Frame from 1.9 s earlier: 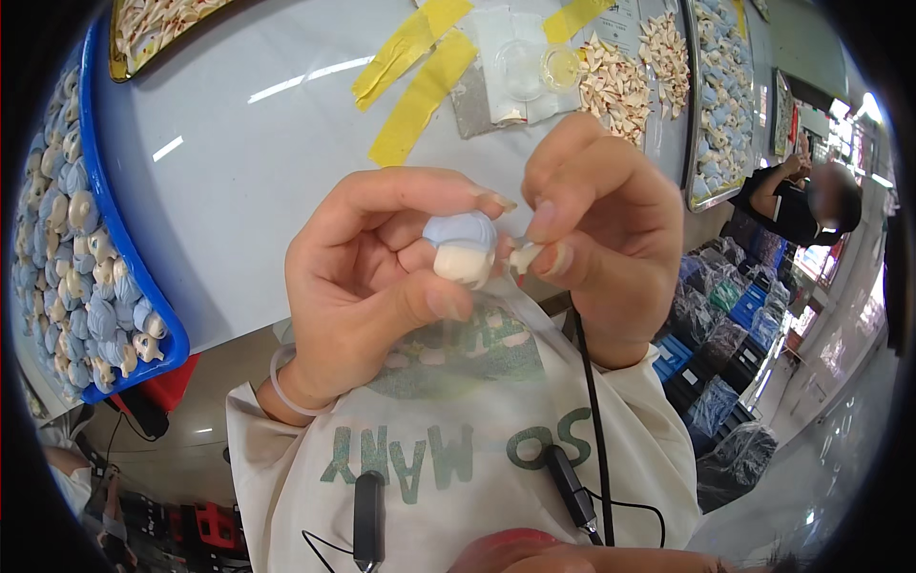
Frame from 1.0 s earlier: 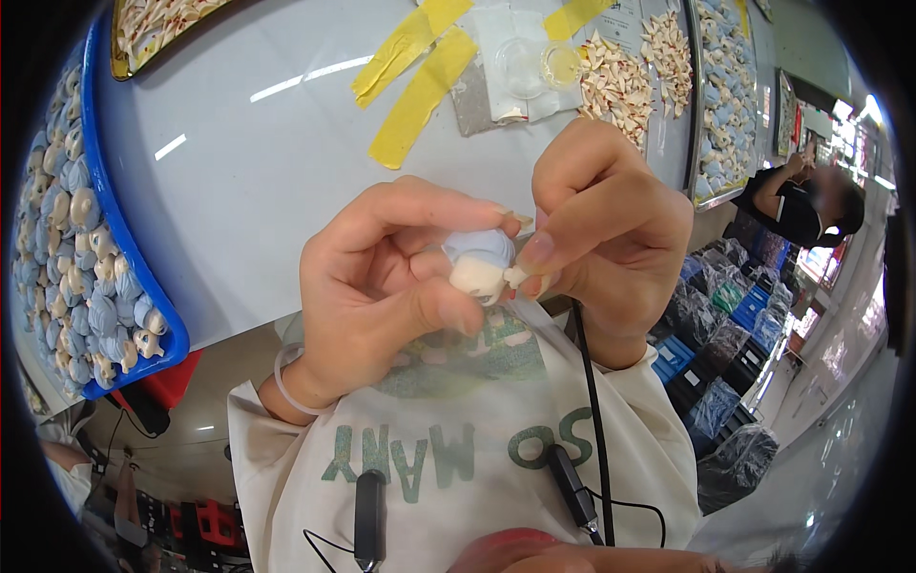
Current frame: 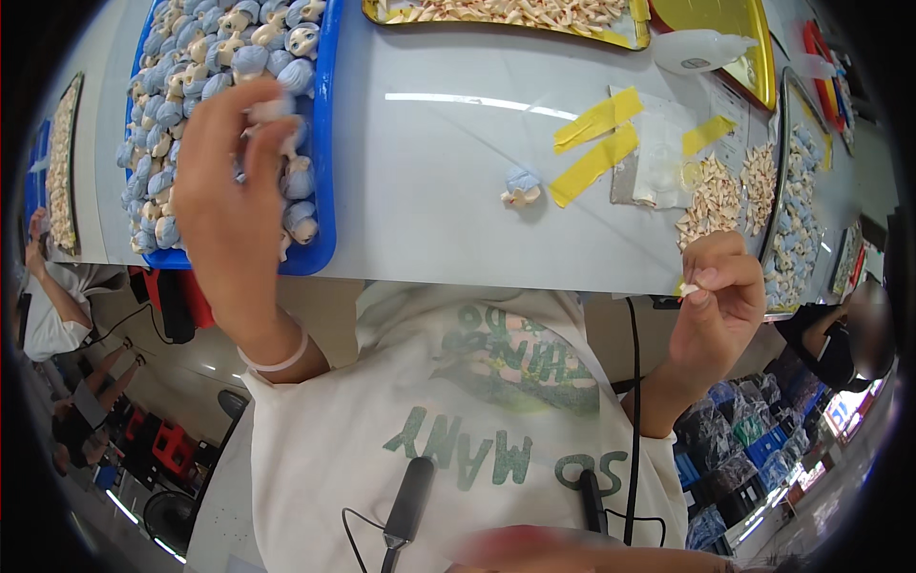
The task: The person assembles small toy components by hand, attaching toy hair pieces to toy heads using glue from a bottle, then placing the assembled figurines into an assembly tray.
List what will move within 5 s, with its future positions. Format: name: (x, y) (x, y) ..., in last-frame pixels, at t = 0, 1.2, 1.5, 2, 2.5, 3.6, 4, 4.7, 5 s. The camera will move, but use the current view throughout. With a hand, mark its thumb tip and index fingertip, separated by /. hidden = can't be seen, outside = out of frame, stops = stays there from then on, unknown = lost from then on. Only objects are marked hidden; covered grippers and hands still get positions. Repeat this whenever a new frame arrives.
blue-haired toy head: (272, 109) (576, 301) (579, 321) (588, 317) (596, 314) (519, 235) (598, 258) (610, 289) (600, 301)
white tissue: hidden hidden hidden hidden hidden hidden hidden (629, 234) (636, 252)
small cream pointed toy piece: (688, 289) (663, 326) (614, 343) (600, 336) (605, 323) (587, 273) (578, 251) (593, 282) (590, 291)
left hand: (300, 122)/(298, 87) (579, 360)/(590, 276) (589, 368)/(600, 291) (597, 342)/(624, 293) (596, 357)/(615, 278) (517, 262)/(524, 212) (603, 297)/(607, 220) (606, 337)/(616, 255) (607, 344)/(616, 269)
right hand: (686, 292)/(704, 279) (654, 334)/(682, 313) (610, 346)/(637, 334) (580, 335)/(620, 330) (600, 330)/(628, 310) (786, 241)/(788, 232) (781, 132)/(787, 126) (658, 302)/(673, 295) (628, 307)/(644, 301)

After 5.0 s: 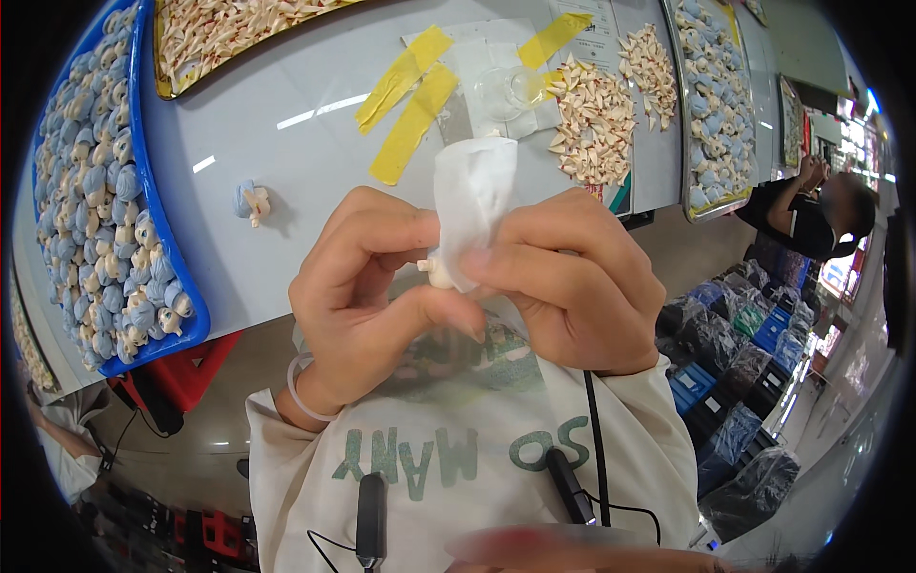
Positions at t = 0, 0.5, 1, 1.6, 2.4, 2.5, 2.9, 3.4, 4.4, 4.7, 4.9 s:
blue-haired toy head: (441, 272) hidden hidden (308, 278) (406, 247) (413, 241) (399, 238) (391, 246) (409, 212) (432, 227) (447, 247)
white tissue: (472, 201) (414, 249) (408, 233) (322, 82) (291, 87) stops
small cream pointed toy piece: (425, 265) hidden hidden hidden (374, 252) (380, 245) (365, 235) (357, 240) hidden hidden hidden
small cream pointed toy piece: hidden hidden hidden hidden (601, 133) (607, 130) (634, 122) (655, 150) (529, 77) (485, 240) (477, 248)
left hand: (475, 315)/(443, 230) (446, 301)/(408, 231) (442, 314)/(399, 250) (360, 336)/(298, 242) (446, 294)/(399, 234) (449, 289)/(401, 227) (426, 281)/(388, 222) (414, 291)/(387, 225) (417, 276)/(411, 180) (438, 284)/(429, 181) (457, 311)/(437, 208)
right hand: (489, 265)/(478, 259) (472, 303)/(441, 272) (446, 276)/(440, 263) (410, 168)/(382, 119) (618, 134)/(619, 119) (621, 130)/(623, 119) (652, 126)/(654, 111) (663, 153)/(664, 138) (557, 70)/(571, 61) (486, 258)/(512, 217) (473, 258)/(500, 226)

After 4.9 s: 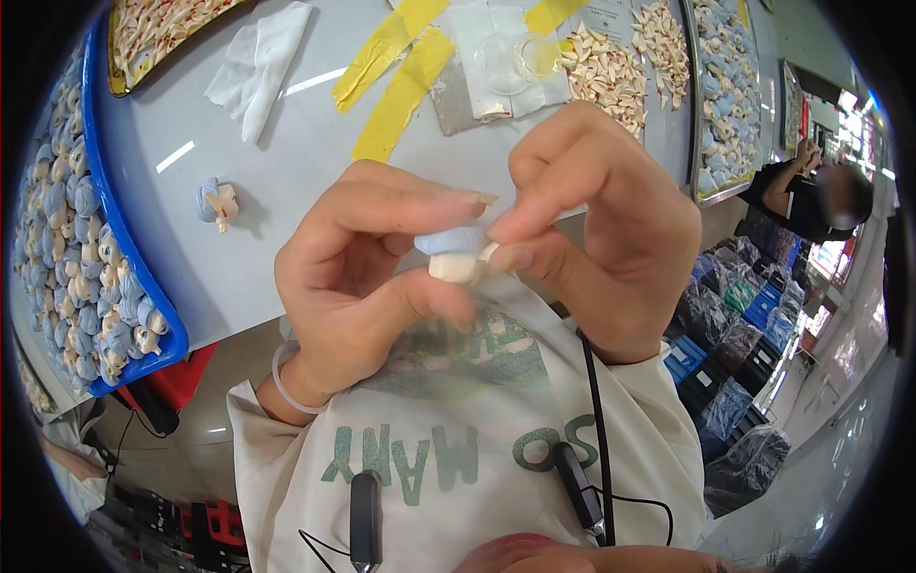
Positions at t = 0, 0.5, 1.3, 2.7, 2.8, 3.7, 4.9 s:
blue-haired toy head: (216, 202) (216, 202) (248, 221) (373, 217) (372, 228) (361, 216) (389, 239)
blue-haired toy head: (454, 252) (478, 276) hidden hidden hidden hidden hidden
small cream pointed toy piece: (490, 252) (514, 264) hidden hidden hidden hidden hidden
small cream pointed toy piece: hidden hidden hidden (661, 115) (664, 102) (650, 105) (508, 229)
left hand: (468, 328)/(441, 204) (493, 337)/(471, 241) (241, 237)/(236, 189) (396, 271)/(353, 180) (393, 272)/(350, 184) (387, 250)/(354, 170) (372, 288)/(390, 162)
right hand: (485, 263)/(517, 226) (512, 273)/(545, 184) (725, 125)/(734, 108) (669, 115)/(673, 98) (669, 117)/(673, 100) (649, 108)/(660, 94) (510, 257)/(539, 199)

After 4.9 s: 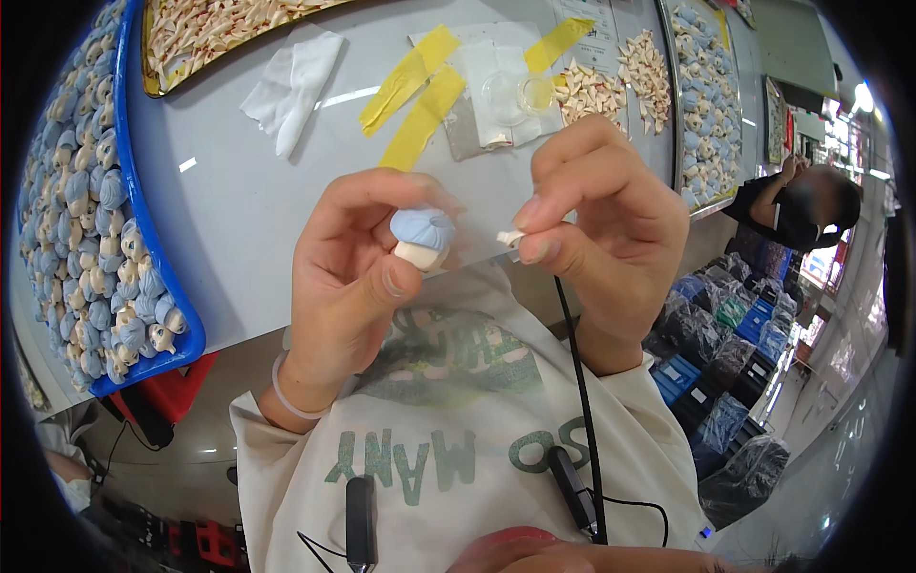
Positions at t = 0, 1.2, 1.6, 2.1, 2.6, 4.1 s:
blue-haired toy head: (422, 238) (532, 257) hidden hidden hidden hidden
blue-haired toy head: hidden hidden hidden hidden (66, 322) (408, 231)
left hand: (401, 282)/(410, 182) (502, 325)/(475, 255) (69, 333)/(46, 307) (89, 297)/(79, 263) (66, 310)/(54, 293) (432, 267)/(404, 194)
right hand: (512, 259)/(534, 212) (543, 268)/(563, 178) (692, 163)/(694, 139) (658, 141)/(662, 124) (671, 148)/(674, 146) (666, 142)/(673, 127)

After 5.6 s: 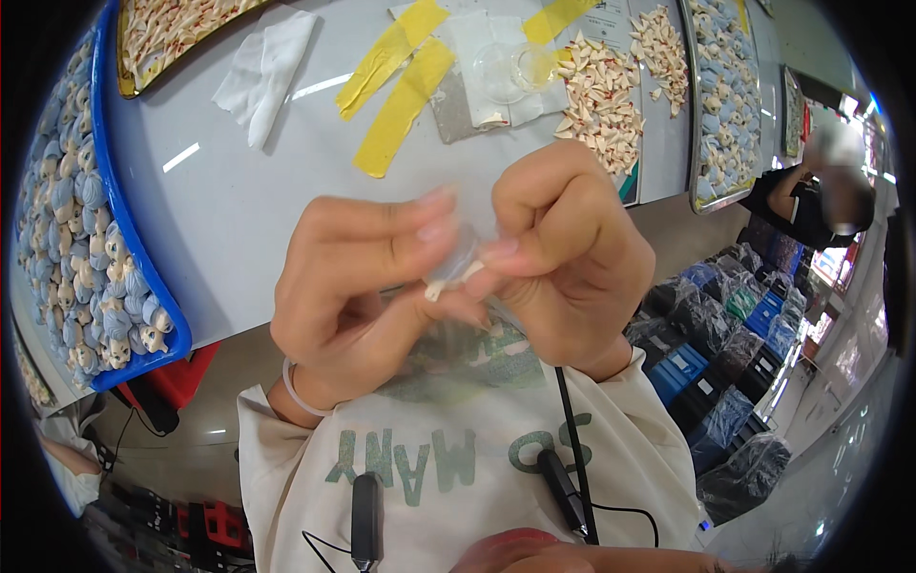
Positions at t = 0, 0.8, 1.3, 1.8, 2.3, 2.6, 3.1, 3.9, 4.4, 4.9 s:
blue-haired toy head: (454, 266) (338, 216) (343, 217) (374, 265) (395, 238) (432, 256) (465, 282) (480, 276) (720, 171) hidden
small cream pointed toy piece: (471, 269) (321, 241) (318, 247) hidden hidden hidden hidden hidden hidden hidden
small cream pointed toy piece: hidden (607, 114) (646, 113) (549, 69) (552, 112) (472, 255) (496, 282) (513, 274) hidden hidden
left hand: (458, 290)/(433, 239) (372, 256)/(290, 171) (377, 256)/(316, 183) (419, 299)/(389, 227) (405, 301)/(382, 194) (433, 306)/(411, 206) (468, 334)/(449, 247) (487, 348)/(466, 253) (211, 322)/(143, 278) (81, 349)/(65, 324)
right hand: (467, 267)/(512, 264) (626, 116)/(632, 105) (661, 121)/(660, 102) (588, 61)/(594, 42) (556, 125)/(576, 100) (475, 284)/(504, 231) (503, 260)/(540, 271) (511, 324)/(527, 222) (720, 175)/(722, 153) (678, 147)/(687, 122)

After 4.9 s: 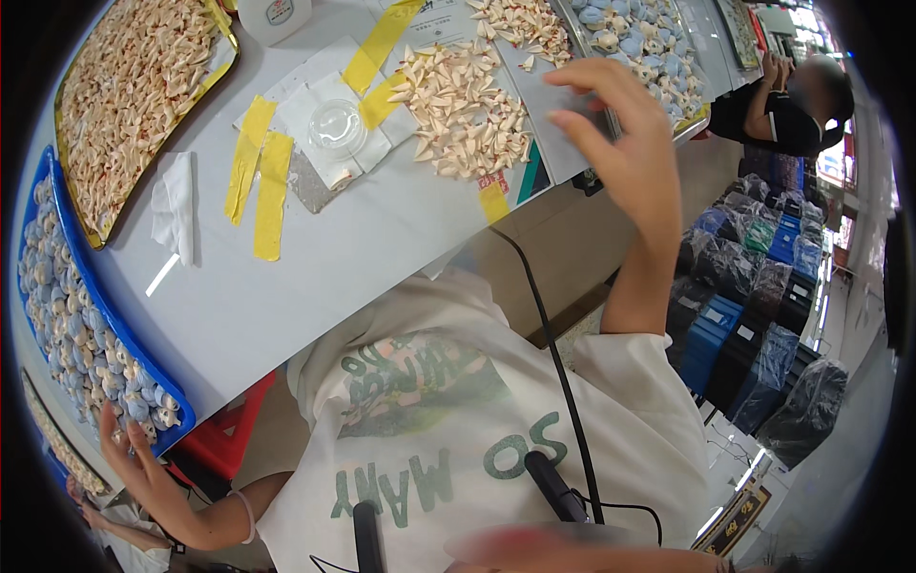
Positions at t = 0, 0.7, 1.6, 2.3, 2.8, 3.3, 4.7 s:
blue-haired toy head: hidden (116, 415) (277, 331) (284, 332) (304, 327) (268, 333) (250, 328)
small cream pointed toy piece: hidden (531, 68) (394, 82) (379, 108) (346, 317) (383, 216) (457, 91)
left hand: (119, 433)/(103, 417) (133, 414)/(111, 402) (302, 360)/(274, 300) (296, 372)/(274, 302) (322, 366)/(279, 299) (293, 380)/(245, 307) (265, 361)/(231, 302)
right hand: (574, 112)/(572, 80) (548, 89)/(542, 74) (397, 88)/(387, 66) (379, 109)/(365, 91) (328, 348)/(331, 311) (465, 134)/(471, 116) (489, 83)/(478, 50)

